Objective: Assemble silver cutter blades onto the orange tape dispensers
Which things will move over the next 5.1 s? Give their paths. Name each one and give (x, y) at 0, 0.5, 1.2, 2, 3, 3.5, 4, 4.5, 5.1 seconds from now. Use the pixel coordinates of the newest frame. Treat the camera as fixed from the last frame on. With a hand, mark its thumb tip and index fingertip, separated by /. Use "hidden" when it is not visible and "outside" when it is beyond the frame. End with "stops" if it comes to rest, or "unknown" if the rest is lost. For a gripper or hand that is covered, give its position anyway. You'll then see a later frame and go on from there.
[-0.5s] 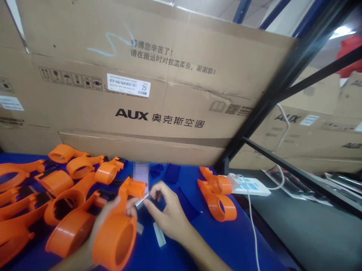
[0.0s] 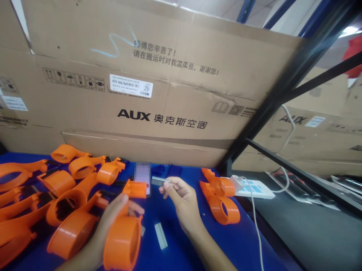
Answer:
orange tape dispenser: (120, 228) (121, 230) (123, 233) (133, 239) (120, 229) (114, 224) (125, 232) (135, 239) (124, 242)
silver cutter blade: (159, 181) (154, 185) (152, 189) (141, 192) (127, 182) (122, 179) (132, 185) (141, 195) (132, 193)
black plastic roller: hidden hidden hidden hidden (132, 202) (138, 204) (147, 189) (142, 201) (133, 199)
right hand: (163, 182)/(163, 183) (158, 185)/(159, 190) (158, 190)/(159, 198) (154, 194)/(148, 195) (134, 222)/(124, 212) (144, 208)/(145, 209) (153, 194)/(155, 189) (149, 207)/(142, 201) (171, 221)/(165, 210)

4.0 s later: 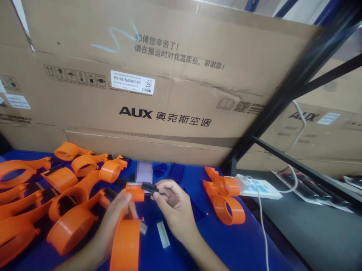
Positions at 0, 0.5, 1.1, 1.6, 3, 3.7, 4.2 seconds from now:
orange tape dispenser: (127, 230) (137, 238) (126, 241) (127, 241) (136, 243) (130, 246) (137, 246)
silver cutter blade: (134, 184) (143, 194) (134, 192) (135, 191) (134, 194) (131, 193) (130, 195)
black plastic roller: (149, 187) (144, 200) (135, 197) (135, 197) (134, 201) (130, 199) (130, 202)
small blue plastic end cap: hidden hidden hidden (166, 206) (146, 201) (141, 199) (142, 199)
left hand: (135, 195)/(137, 207) (144, 205)/(146, 203) (136, 196)/(137, 207) (136, 195)/(137, 206) (142, 204)/(141, 202) (140, 199)/(142, 212) (140, 204)/(142, 208)
right hand: (155, 193)/(158, 188) (151, 206)/(144, 200) (174, 220)/(168, 209) (168, 219)/(163, 208) (150, 207)/(144, 193) (152, 211)/(141, 192) (153, 211)/(145, 190)

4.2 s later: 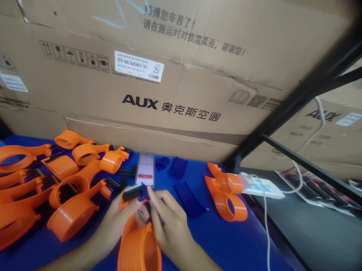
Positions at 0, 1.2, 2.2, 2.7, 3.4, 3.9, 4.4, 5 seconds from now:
orange tape dispenser: (138, 238) (136, 236) (129, 227) (129, 228) (132, 223) (131, 227) (152, 209) (157, 209)
black plastic roller: (131, 194) (143, 201) hidden hidden hidden hidden hidden hidden
small blue plastic end cap: (144, 193) (150, 206) (134, 184) (134, 185) (134, 188) stops
curved translucent blue cover: (178, 168) (178, 168) (178, 168) (180, 169) (156, 175) (159, 192) stops
left hand: (142, 197)/(144, 201) (148, 206)/(153, 196) (133, 181)/(143, 198) (134, 183)/(145, 200) (126, 183)/(144, 199) (135, 186)/(145, 199) (135, 186)/(136, 173) (139, 192)/(139, 178)
right hand: (155, 206)/(148, 184) (150, 206)/(153, 186) (177, 178)/(176, 170) (187, 174)/(183, 172) (175, 177)/(172, 176) (158, 201)/(155, 182) (162, 196)/(159, 180) (159, 198)/(158, 181)

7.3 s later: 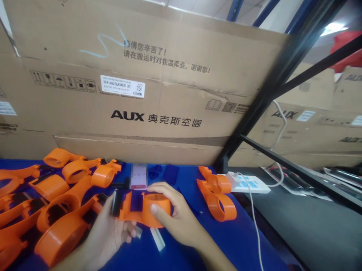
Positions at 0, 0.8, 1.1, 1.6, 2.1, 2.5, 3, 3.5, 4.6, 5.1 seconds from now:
orange tape dispenser: (146, 209) (188, 177) stops
orange tape dispenser: (218, 203) (218, 203) (218, 203) (218, 203) (210, 202) (201, 206) (123, 215) (110, 205) (106, 225) (106, 226)
silver cutter blade: (138, 231) (138, 231) (138, 231) (138, 231) (138, 231) (138, 231) (138, 231) (138, 231) (138, 231) (134, 219)
black plastic roller: (120, 185) (120, 185) (120, 185) (120, 185) (120, 185) (120, 185) (121, 184) (122, 182) (143, 199) (143, 199)
curved translucent blue cover: (137, 201) hidden hidden (172, 174) stops
left hand: (122, 194)/(137, 207) (125, 193)/(138, 204) (127, 196)/(139, 204) (129, 199)/(140, 207) (129, 201)/(139, 208) (131, 205)/(144, 205) (119, 196)/(128, 195) (106, 188)/(113, 189) (112, 188)/(116, 199) (113, 190)/(116, 201)
right hand: (154, 204)/(150, 190) (191, 170)/(188, 172) unknown

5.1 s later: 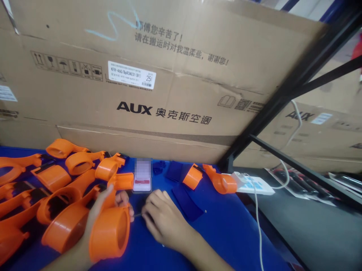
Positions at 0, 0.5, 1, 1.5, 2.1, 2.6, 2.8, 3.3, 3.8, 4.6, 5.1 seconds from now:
orange tape dispenser: (111, 221) (114, 222) (125, 227) (126, 229) (126, 228) (132, 232) (129, 231) (134, 229) (131, 230) (127, 228) (137, 235)
silver cutter blade: (139, 215) (142, 212) (159, 186) (159, 189) (159, 188) (154, 190) (148, 186) (147, 186) (140, 184) (137, 182) (144, 192)
black plastic roller: (153, 197) (153, 197) (153, 197) (153, 197) (153, 197) (153, 197) (153, 197) (153, 197) (153, 197) (162, 189) (148, 199)
left hand: (119, 185)/(121, 197) (123, 186)/(126, 199) (134, 190)/(140, 209) (135, 191)/(138, 206) (136, 192)/(140, 212) (139, 197)/(142, 213) (137, 193)/(139, 209) (138, 194)/(138, 197) (138, 195)/(138, 194) (136, 192)/(136, 198) (144, 203)/(144, 194)
right hand: (145, 213)/(145, 215) (150, 210)/(149, 213) (163, 188)/(162, 183) (162, 190)/(159, 187) (162, 189)/(160, 187) (158, 192)/(156, 187) (165, 187)/(160, 188) (163, 189)/(155, 184) (158, 196)/(149, 183) (162, 193)/(160, 186) (153, 204)/(149, 193)

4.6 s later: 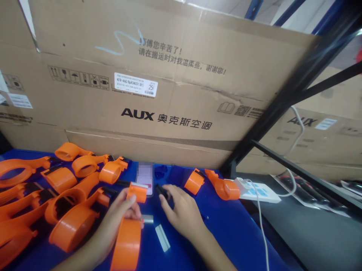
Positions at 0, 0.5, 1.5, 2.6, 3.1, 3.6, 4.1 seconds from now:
orange tape dispenser: (128, 230) (138, 238) (123, 238) (126, 241) (127, 239) (127, 240) (130, 241)
silver cutter blade: (139, 185) (146, 195) hidden hidden hidden hidden hidden
black plastic roller: (163, 192) (149, 202) (135, 192) (135, 198) (136, 197) (134, 197) (136, 199)
small blue plastic end cap: hidden hidden hidden hidden (162, 197) (163, 193) (150, 203)
left hand: (137, 194)/(137, 201) (145, 206)/(146, 197) (132, 190)/(136, 209) (138, 194)/(140, 200) (139, 196)/(137, 201) (139, 195)/(137, 198) (140, 198)/(140, 198)
right hand: (163, 196)/(161, 190) (154, 207)/(151, 196) (162, 193)/(160, 177) (160, 194)/(158, 188) (163, 200)/(160, 197) (160, 195)/(160, 189) (152, 209)/(149, 198)

